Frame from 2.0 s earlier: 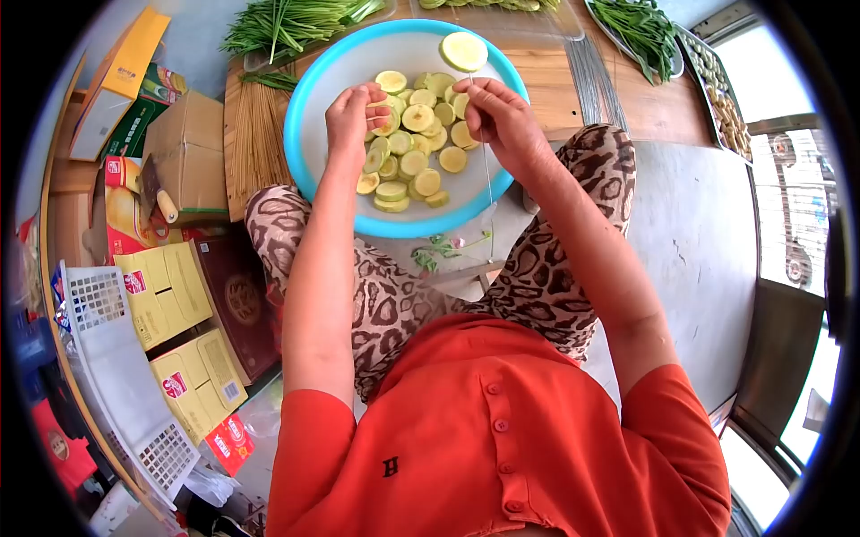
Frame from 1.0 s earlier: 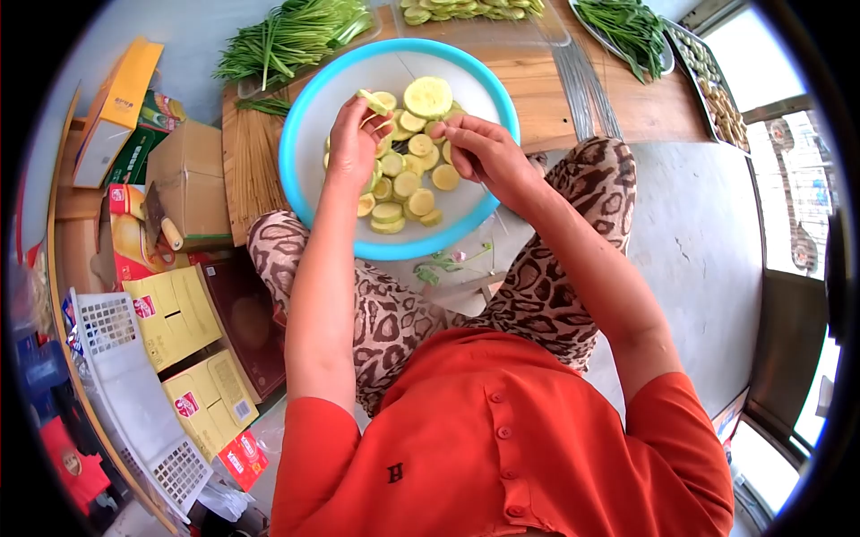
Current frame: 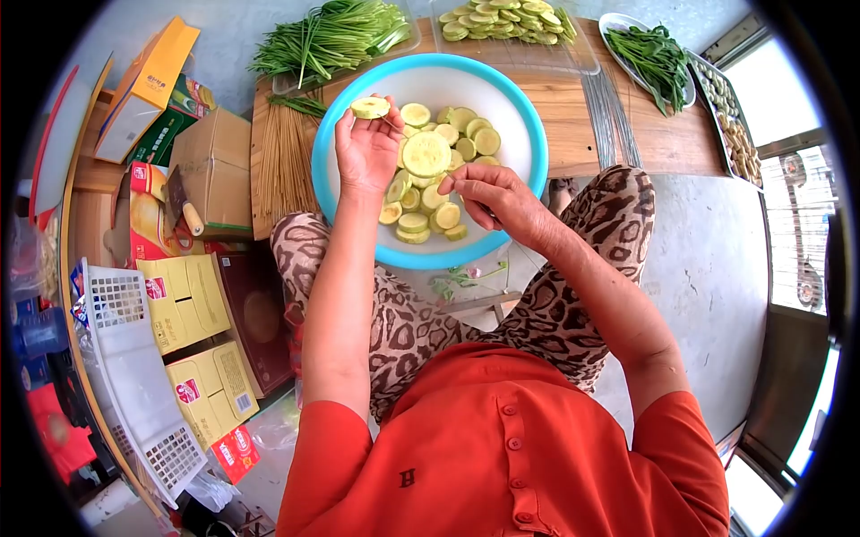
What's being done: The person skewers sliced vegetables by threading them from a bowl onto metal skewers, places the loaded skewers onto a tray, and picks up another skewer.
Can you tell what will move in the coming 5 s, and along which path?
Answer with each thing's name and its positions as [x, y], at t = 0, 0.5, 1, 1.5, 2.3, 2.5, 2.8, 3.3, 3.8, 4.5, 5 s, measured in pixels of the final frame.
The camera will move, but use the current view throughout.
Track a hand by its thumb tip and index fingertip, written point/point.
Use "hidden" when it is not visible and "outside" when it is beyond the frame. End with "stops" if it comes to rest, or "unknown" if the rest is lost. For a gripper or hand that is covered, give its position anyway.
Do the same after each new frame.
thin metal skewer: [460, 201] [457, 202] [457, 204] [457, 203] [450, 182] [445, 179] [436, 184] [431, 192] [437, 188] [439, 175] [439, 180]
large zucchini slice: [427, 153] [425, 156] [425, 159] [423, 158] [419, 140] [414, 141] [405, 146] [401, 158] [408, 154] [410, 139] [408, 145]
small zucchini slice: [370, 107] [369, 107] [370, 106] [375, 106] [396, 108] [393, 111] [384, 114] [358, 114] [368, 111] [382, 111] [380, 119]
left hand: [349, 110]/[378, 97] [348, 109]/[374, 99] [348, 109]/[373, 95] [353, 110]/[379, 95] [374, 110]/[404, 95] [374, 110]/[404, 98] [373, 114]/[398, 100] [346, 115]/[365, 101] [359, 114]/[376, 103] [371, 113]/[397, 104] [361, 118]/[391, 107]
right hand: [460, 183]/[446, 195] [459, 185]/[444, 195] [459, 189]/[444, 199] [456, 189]/[439, 199] [448, 173]/[433, 183] [439, 171]/[426, 182] [431, 175]/[419, 186] [430, 187]/[416, 197] [435, 183]/[421, 193] [437, 169]/[425, 179] [435, 173]/[426, 181]

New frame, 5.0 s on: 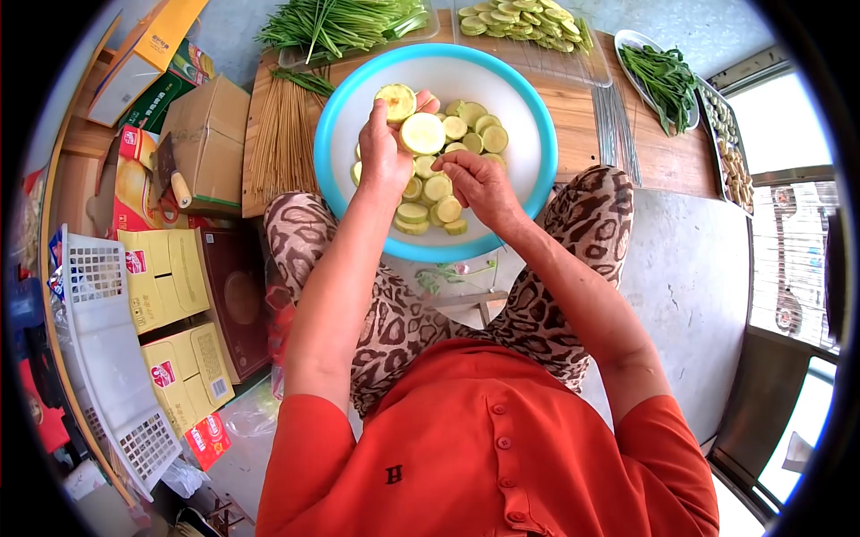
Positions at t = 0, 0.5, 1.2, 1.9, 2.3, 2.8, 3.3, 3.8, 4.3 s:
thin metal skewer: [450, 172] [467, 155] [452, 165] [450, 162] [448, 152] [501, 42] [492, 32] hidden hidden
large zucchini slice: [422, 133] [438, 109] [424, 129] [425, 131] [406, 113] [477, 10] [475, 5] hidden hidden
small zucchini slice: [395, 102] [411, 73] [396, 96] [399, 98] [378, 89] outside outside hidden hidden
left hand: [377, 99]/[408, 92] [365, 91]/[406, 76] [407, 101]/[414, 93] [409, 106]/[415, 95] [369, 96]/[387, 91] [393, 89]/[410, 88] [402, 81]/[425, 80] [407, 90]/[429, 91] [416, 107]/[433, 109]
right hand: [447, 165]/[437, 172] [471, 139]/[455, 147] [446, 160]/[434, 164] [442, 160]/[434, 167] [460, 170]/[451, 175] [504, 44]/[494, 53] [482, 25]/[480, 34] [521, 43]/[518, 45] [609, 158]/[613, 161]

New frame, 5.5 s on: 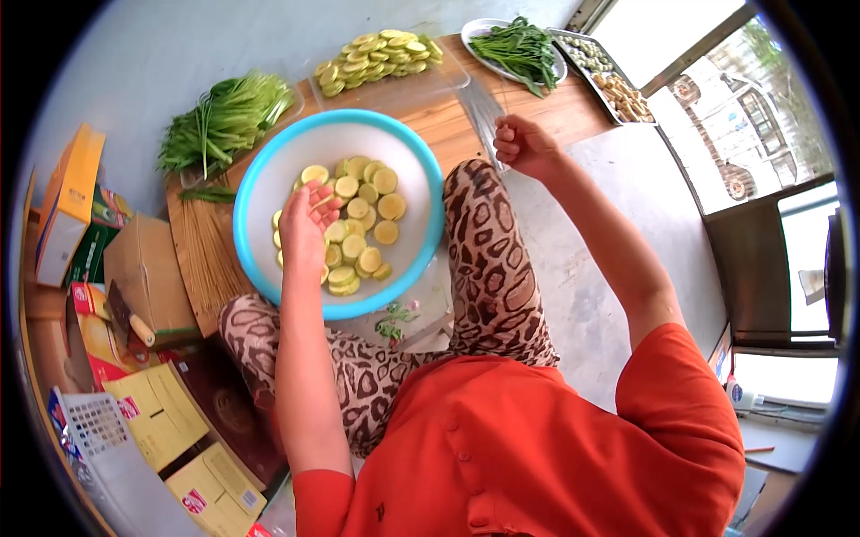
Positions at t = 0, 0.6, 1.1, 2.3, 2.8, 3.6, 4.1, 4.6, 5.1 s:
thin metal skewer: [503, 124] [350, 239] [376, 188] [349, 227] [348, 228] [347, 233] [352, 235] [363, 229] [375, 209]
thick zucchini slice: hidden hidden [319, 200] [276, 198] [277, 197] [284, 196] [293, 194] [316, 194] [340, 160]
left hand: [304, 189]/[317, 182] [303, 192]/[316, 187] [323, 211]/[307, 189] [258, 200]/[280, 187] [258, 199]/[279, 185] [267, 198]/[285, 178] [276, 197]/[295, 176] [297, 195]/[323, 175] [298, 191]/[305, 181]
right hand: [501, 118]/[505, 125] [358, 253]/[360, 259] [370, 183]/[365, 190] [364, 226]/[356, 241] [363, 227]/[355, 242] [358, 233]/[350, 247] [351, 231]/[345, 246] [344, 216]/[341, 229] [360, 184]/[349, 193]

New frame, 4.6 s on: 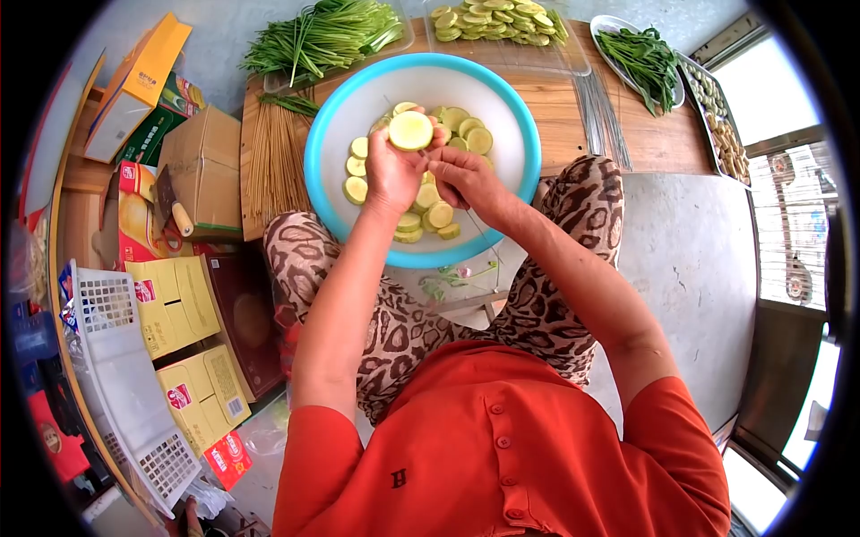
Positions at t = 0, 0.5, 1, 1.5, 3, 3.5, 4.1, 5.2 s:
thin metal skewer: [450, 181] [468, 165] [494, 169] [493, 167] [497, 172] [468, 197] [458, 206] [450, 210]
thick zucchini slice: [410, 130] [446, 104] [471, 105] [474, 109] [474, 120] [438, 151] [423, 168] [417, 172]
round zucchini slice: hidden hidden hidden hidden [418, 159] [358, 125] [362, 128] [367, 131]
left hand: [388, 125]/[422, 113] [390, 122]/[399, 115] [431, 177]/[429, 170] [419, 177]/[423, 165] [417, 159]/[408, 159] [325, 115]/[364, 112] [327, 123]/[374, 112] [333, 123]/[379, 116]
right hand: [434, 162]/[426, 174] [461, 134]/[446, 141] [484, 136]/[470, 145] [487, 139]/[473, 147] [489, 149]/[475, 159] [467, 179]/[453, 194] [452, 194]/[443, 208] [446, 200]/[438, 212]

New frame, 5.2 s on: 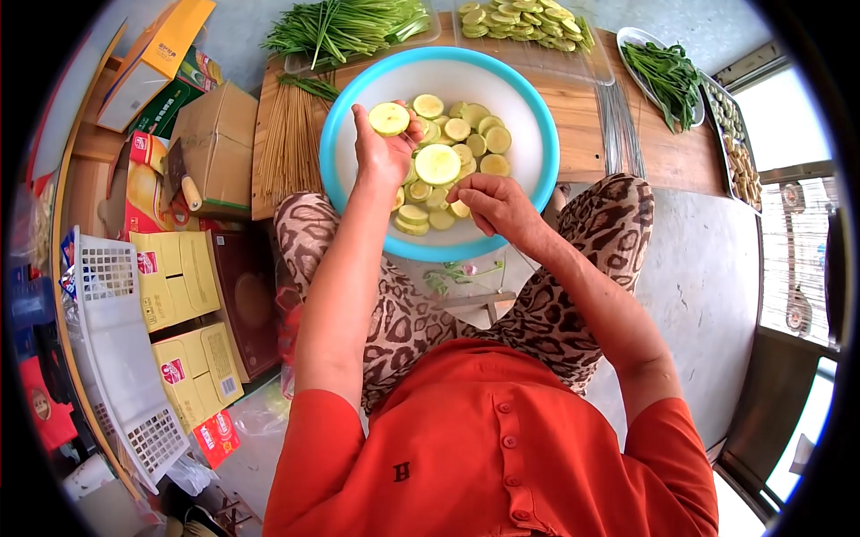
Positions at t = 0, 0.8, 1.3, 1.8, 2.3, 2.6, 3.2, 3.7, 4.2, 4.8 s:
thin metal skewer: [466, 205] [455, 186] [449, 187] [448, 186] [449, 186] [448, 185] [446, 175] [487, 99] [523, 33] [506, 27]
thick zucchini slice: [437, 164] [425, 147] [419, 147] [419, 149] [423, 151] [420, 150] [399, 133] [452, 61] [492, 4] [479, 7]
round zucchini slice: [388, 118] [398, 117] [391, 119] [392, 120] [396, 121] [393, 120] [367, 112] [424, 36] outside outside
left hand: [354, 107]/[401, 105] [366, 107]/[412, 104] [362, 113]/[404, 105] [363, 114]/[405, 105] [368, 115]/[410, 107] [367, 112]/[409, 104] [330, 112]/[378, 90] [345, 103]/[380, 94] [362, 90]/[400, 86] [362, 83]/[403, 80]
right hand: [463, 194]/[454, 206] [448, 178]/[438, 189] [443, 179]/[433, 190] [441, 177]/[431, 190] [440, 175]/[429, 187] [438, 173]/[428, 185] [458, 187]/[452, 190] [504, 118]/[496, 123] [523, 38]/[520, 45] [496, 24]/[503, 27]

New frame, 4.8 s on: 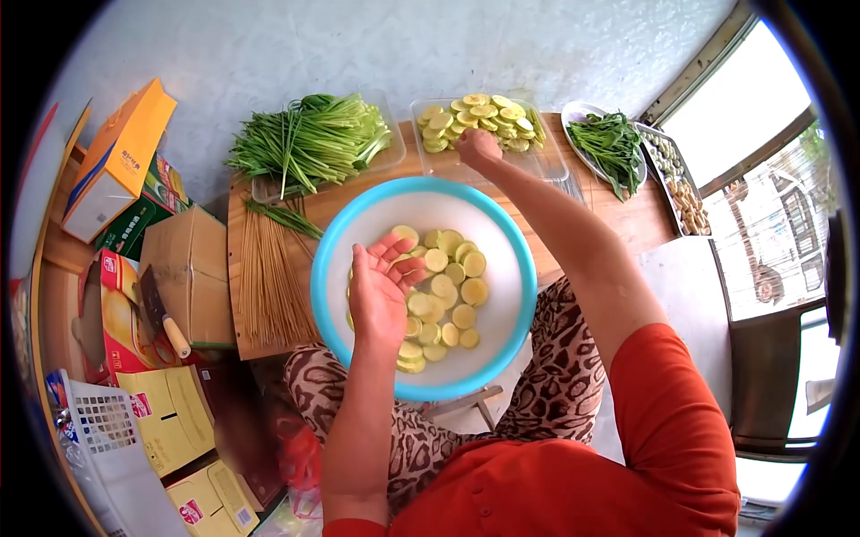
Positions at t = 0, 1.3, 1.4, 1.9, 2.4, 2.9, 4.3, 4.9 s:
thin metal skewer: hidden [578, 221] [580, 223] [597, 252] [458, 349] [488, 285] [472, 327] [472, 330]
left hand: [358, 247]/[395, 238] [392, 254]/[413, 251] [393, 255]/[414, 252] [383, 256]/[403, 252] [397, 262]/[413, 261] [435, 340]/[416, 336] [385, 267]/[389, 251] [377, 266]/[387, 249]
right hand: [458, 140]/[464, 141] [582, 253]/[582, 254] [583, 254]/[583, 257] [605, 246]/[606, 256] [472, 381]/[474, 384] [487, 275]/[476, 280] [488, 329]/[475, 342] [486, 330]/[473, 341]

